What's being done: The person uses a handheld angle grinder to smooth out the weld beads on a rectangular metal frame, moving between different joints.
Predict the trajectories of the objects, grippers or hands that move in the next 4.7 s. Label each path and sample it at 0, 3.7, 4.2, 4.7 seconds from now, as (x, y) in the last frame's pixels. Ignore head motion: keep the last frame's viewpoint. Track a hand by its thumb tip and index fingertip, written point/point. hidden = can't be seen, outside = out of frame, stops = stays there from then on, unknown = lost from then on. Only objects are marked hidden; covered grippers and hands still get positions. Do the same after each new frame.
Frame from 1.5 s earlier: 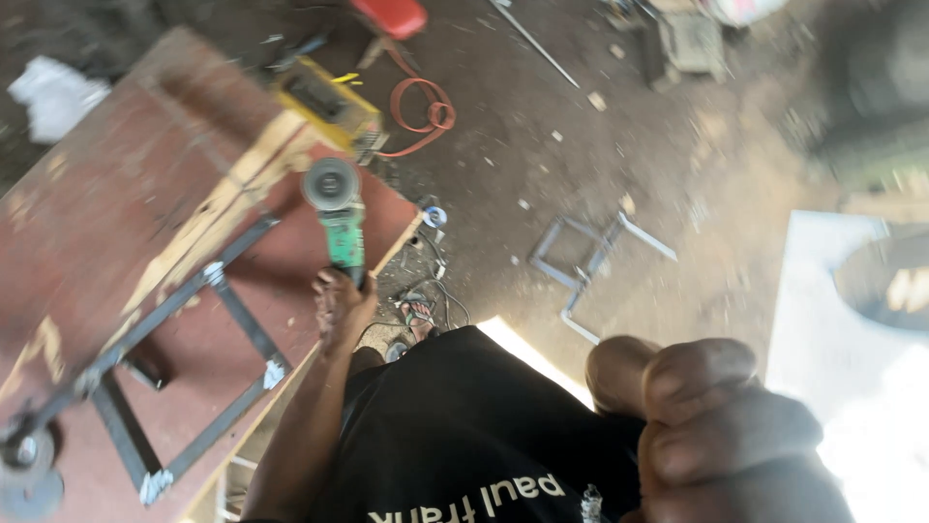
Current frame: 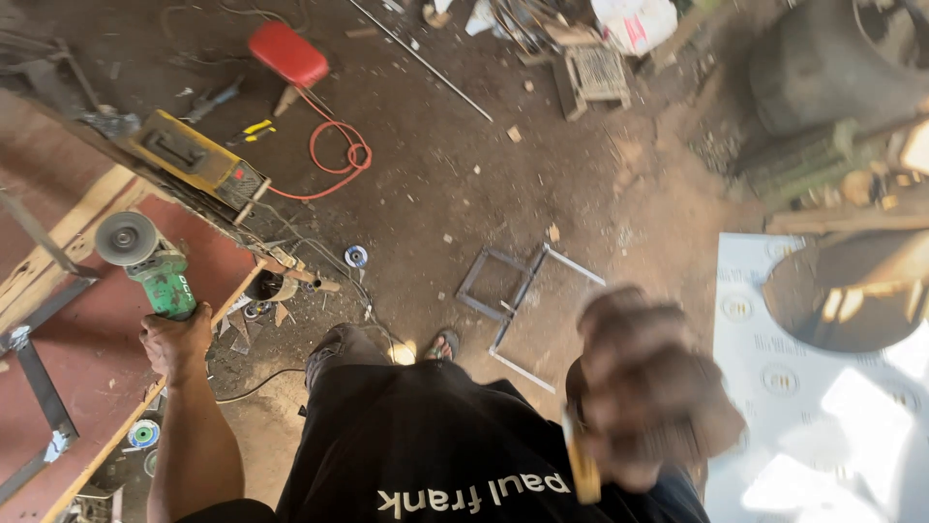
cigarette butt: (582, 462) outside hidden hidden
right hand: (574, 436)/(588, 437) outside outside outside/(429, 15)

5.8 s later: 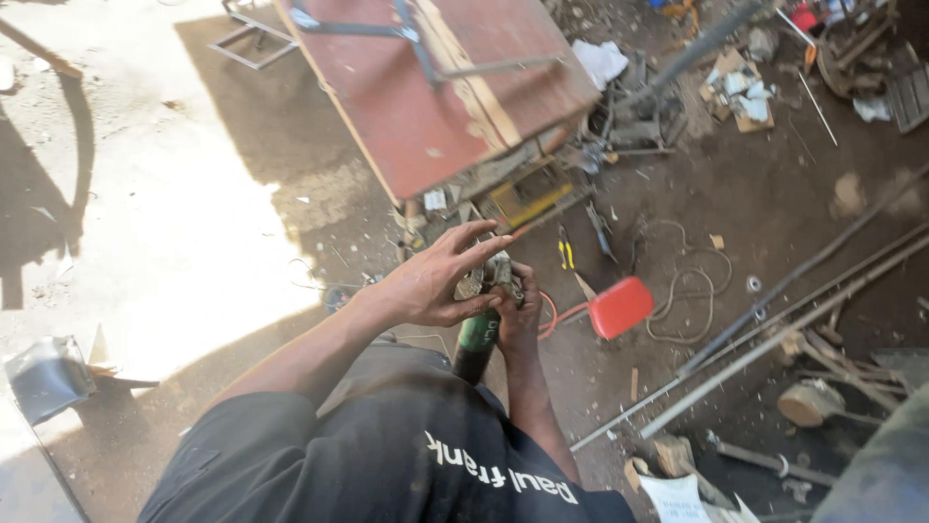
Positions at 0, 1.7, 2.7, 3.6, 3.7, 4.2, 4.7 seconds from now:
green angle grinder: (480, 325) hidden outside outside outside outside (17, 26)
worn dark grinding disc: (469, 283) hidden outside outside outside outside outside
short thin metal pin: hidden hidden hidden outside outside outside (133, 62)
right hand: (498, 287)/(502, 267) outside outside outside outside outside (95, 24)/(154, 56)

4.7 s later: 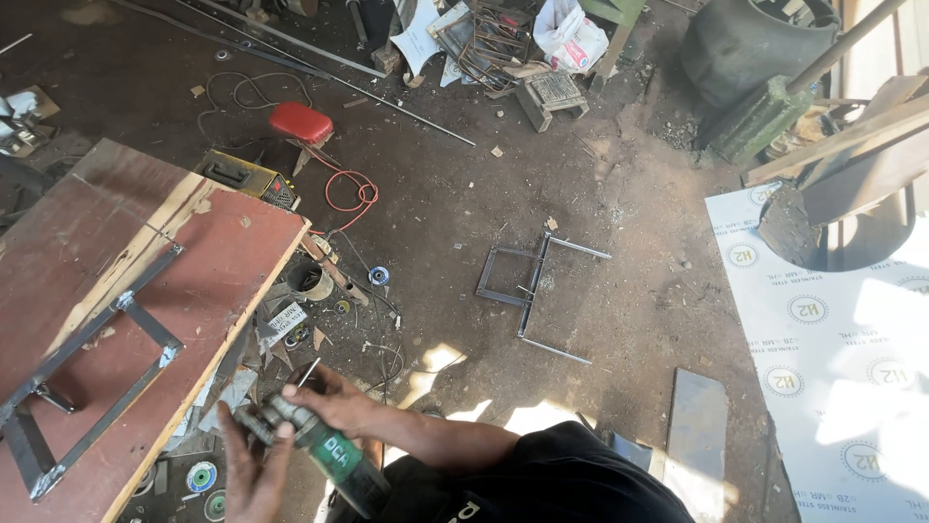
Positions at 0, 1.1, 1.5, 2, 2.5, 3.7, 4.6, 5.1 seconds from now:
green angle grinder: (331, 453) (365, 424) (386, 422) (365, 453) (349, 470) (233, 333) (385, 249) (421, 255)
worn dark grinding disc: (250, 426) (297, 402) (325, 389) (313, 422) (280, 457) hidden hidden hidden
short thin metal pin: (308, 373) (352, 353) (379, 342) (351, 377) (343, 382) (251, 262) (416, 208) (439, 227)
left hand: (279, 424)/(228, 401) (291, 378)/(292, 376) (321, 379)/(324, 356) (292, 420)/(307, 392) (230, 445)/(281, 433) (115, 336)/(90, 340) (409, 257)/(376, 263) (463, 287)/(408, 273)
right hand: (290, 396)/(291, 384) (342, 364)/(335, 384) (374, 356)/(361, 374) (333, 424)/(320, 389) (334, 430)/(334, 401) (260, 279)/(237, 292) (402, 211)/(409, 226) (427, 256)/(437, 256)

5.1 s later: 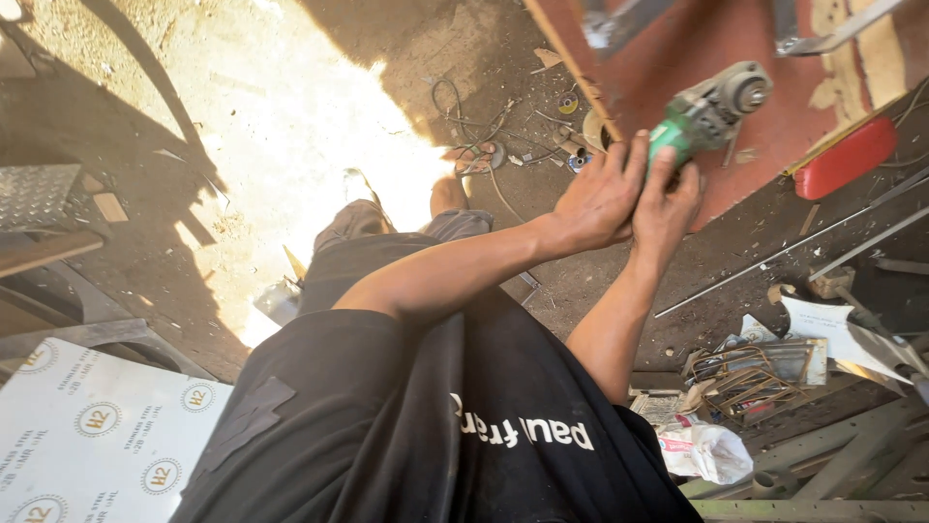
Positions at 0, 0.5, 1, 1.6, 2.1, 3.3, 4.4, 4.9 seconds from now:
green angle grinder: (676, 137) (743, 124) (730, 143) (715, 165) outside stops
left hand: (638, 206)/(643, 129) (291, 259)/(290, 233) (272, 330)/(274, 318) (279, 349)/(275, 345) (212, 249)/(211, 248) (221, 207)/(224, 197) (132, 118)/(133, 115) (162, 19)/(166, 21)
right hand: (677, 147)/(680, 152) (674, 113)/(714, 133) unknown

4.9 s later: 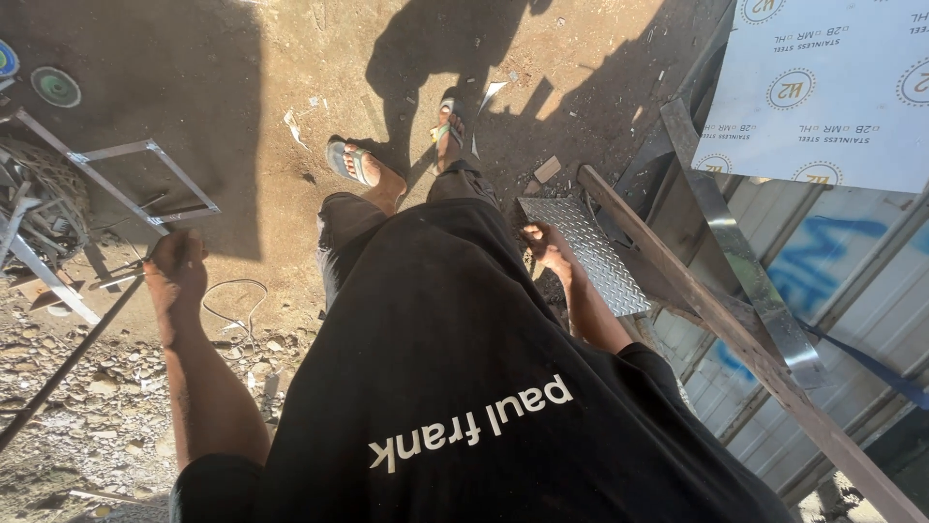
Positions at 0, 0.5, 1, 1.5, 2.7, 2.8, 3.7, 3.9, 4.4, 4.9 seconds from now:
small round lock nut: hidden hidden hidden (570, 45) hidden hidden hidden outside hidden hidden
curved sheet metal scrap: (491, 94) (491, 94) (491, 94) (493, 92) (211, 89) (94, 162) hidden hidden hidden hidden
left hand: (196, 235)/(202, 235) (337, 240)/(347, 262) (425, 134)/(411, 148) (481, 120)/(467, 120) (260, 143)/(258, 136) (162, 194)/(157, 214) (140, 163)/(152, 172) outside unknown
right hand: (521, 232)/(521, 232) (585, 133)/(585, 135) (562, 25)/(562, 25) (561, 49)/(564, 48) (596, 75)/(597, 77) (579, 55)/(578, 54) outside outside unknown

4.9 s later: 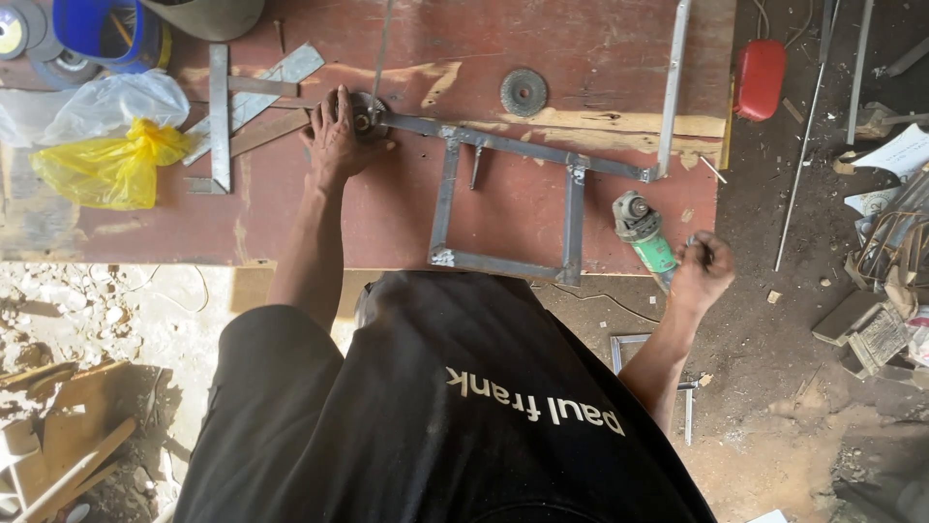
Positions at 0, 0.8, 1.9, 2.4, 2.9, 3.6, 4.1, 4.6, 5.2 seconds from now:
grey-brown flap disc: (363, 116) (655, 207) (652, 208) (658, 208) (657, 202) (657, 202) (657, 202) (645, 210) (658, 203)
small round lock nut: (703, 250) (697, 242) (660, 211) (670, 205) outside hidden hidden (660, 205) (700, 197)
dark sunglasses: hidden hidden hidden hidden hidden (618, 241) (324, 58) hidden hidden
left hand: (393, 145)/(340, 88) (647, 243)/(675, 183) (653, 217)/(651, 211) (664, 208)/(661, 204) (890, 259)/(906, 238) (606, 249)/(607, 228) (309, 80)/(323, 49) outside/(207, 18) (660, 215)/(656, 204)
right hand: (695, 244)/(693, 235) (689, 244)/(699, 234) (660, 211)/(664, 203) (896, 218)/(896, 210) outside (688, 214)/(677, 172) (611, 216)/(612, 191) (656, 266)/(680, 244) (634, 247)/(662, 213)

